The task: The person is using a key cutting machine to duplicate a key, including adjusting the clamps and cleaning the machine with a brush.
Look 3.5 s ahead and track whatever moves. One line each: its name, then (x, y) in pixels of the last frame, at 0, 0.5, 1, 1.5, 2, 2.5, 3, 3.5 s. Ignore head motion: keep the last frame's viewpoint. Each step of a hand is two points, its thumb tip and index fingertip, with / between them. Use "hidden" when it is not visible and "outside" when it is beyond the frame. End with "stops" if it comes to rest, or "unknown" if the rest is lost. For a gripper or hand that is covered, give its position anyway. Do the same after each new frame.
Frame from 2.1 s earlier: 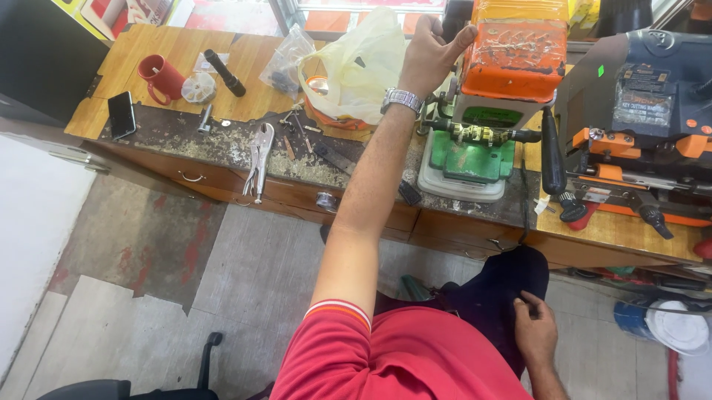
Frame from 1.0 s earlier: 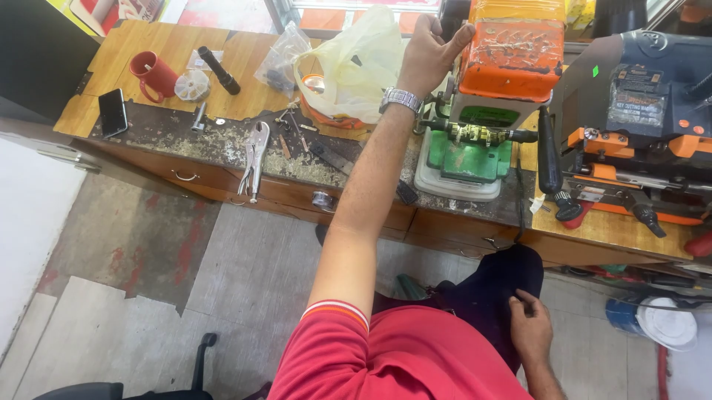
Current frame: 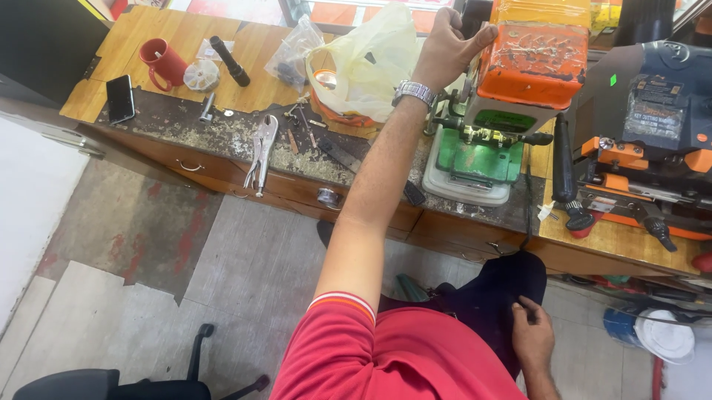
left hand: (492, 37)/(460, 35) (494, 38)/(462, 32) (494, 38)/(462, 36) (466, 35)/(446, 32) (448, 34)/(430, 38) (445, 41)/(432, 39) (465, 38)/(452, 38) (459, 25)/(439, 9)
right hand: (518, 306)/(520, 300) (518, 306)/(519, 300) (518, 306)/(519, 300) (595, 202)/(604, 186) (559, 100)/(554, 95) (534, 97)/(526, 97) (533, 101)/(542, 81) (629, 257)/(589, 229)

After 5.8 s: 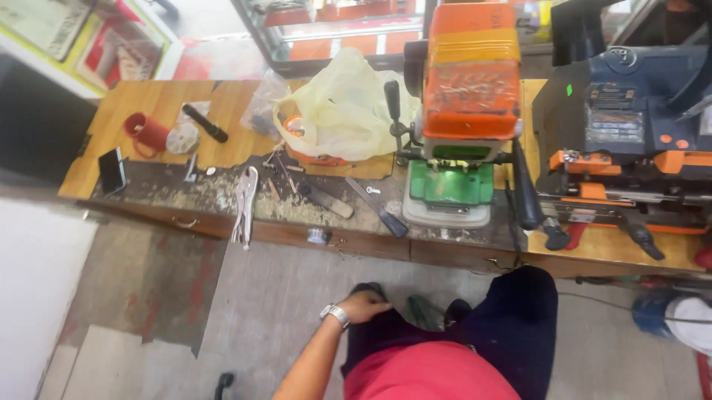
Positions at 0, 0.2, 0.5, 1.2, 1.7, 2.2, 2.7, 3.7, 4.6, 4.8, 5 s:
yellow-handled paint brush: hidden (691, 382) (554, 326) (450, 268) (398, 191) (380, 203) (420, 220) (441, 244) (444, 205) (399, 214) (445, 197)
left hand: (391, 306)/(386, 309) (392, 198)/(392, 187) (401, 82)/(393, 58) (421, 93)/(419, 89) (418, 85)/(418, 86) (415, 84)/(422, 90) (410, 91)/(420, 92) (414, 88)/(421, 89) (422, 109)/(430, 86) stops

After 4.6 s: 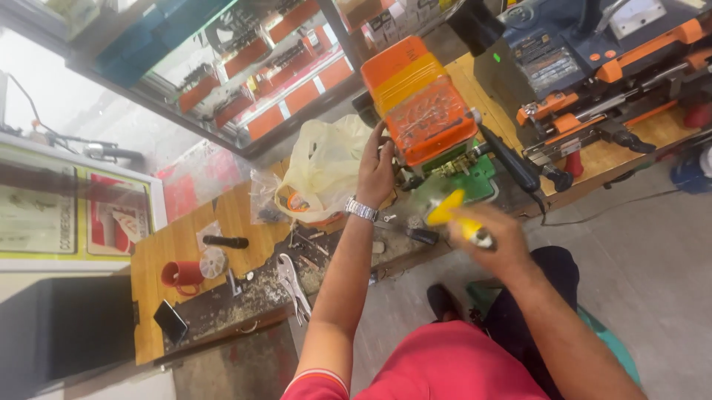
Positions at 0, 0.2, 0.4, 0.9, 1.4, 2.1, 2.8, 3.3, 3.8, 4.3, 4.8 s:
yellow-handled paint brush: (448, 210) (418, 235) (445, 201) (435, 215) (405, 245) (421, 252) (467, 260) (463, 245) (439, 246) (458, 244) (439, 205)
right hand: (449, 233)/(450, 214) (425, 244)/(421, 231) (445, 221)/(446, 199) (440, 234)/(438, 215) (415, 252)/(409, 245) (431, 256)/(428, 248) (483, 267)/(475, 258) (480, 253)/(472, 241) (454, 252)/(448, 244) (474, 257)/(469, 245) (445, 215)/(442, 206)

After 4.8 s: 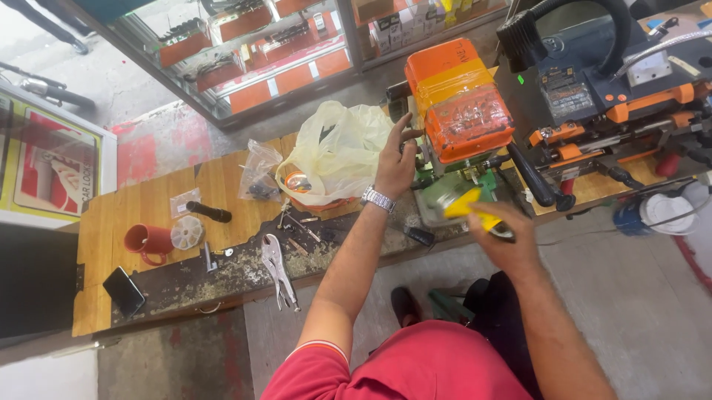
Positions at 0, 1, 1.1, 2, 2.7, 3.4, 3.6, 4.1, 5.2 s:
yellow-handled paint brush: (465, 206) (452, 211) (441, 238) (472, 241) (451, 253) (474, 216) (438, 218) (464, 201) outside
left hand: (412, 144)/(412, 113) (410, 140)/(410, 111) (410, 138)/(408, 109) (405, 132)/(403, 106) (413, 143)/(411, 112) (411, 145)/(408, 115) (411, 145)/(409, 115) (410, 145)/(408, 115) (400, 147)/(397, 123)
right hand: (470, 216)/(468, 207) (451, 233)/(448, 217) (447, 249)/(443, 237) (481, 252)/(479, 243) (456, 261)/(452, 251) (478, 231)/(475, 219) (439, 235)/(437, 221) (459, 224)/(460, 205) outside

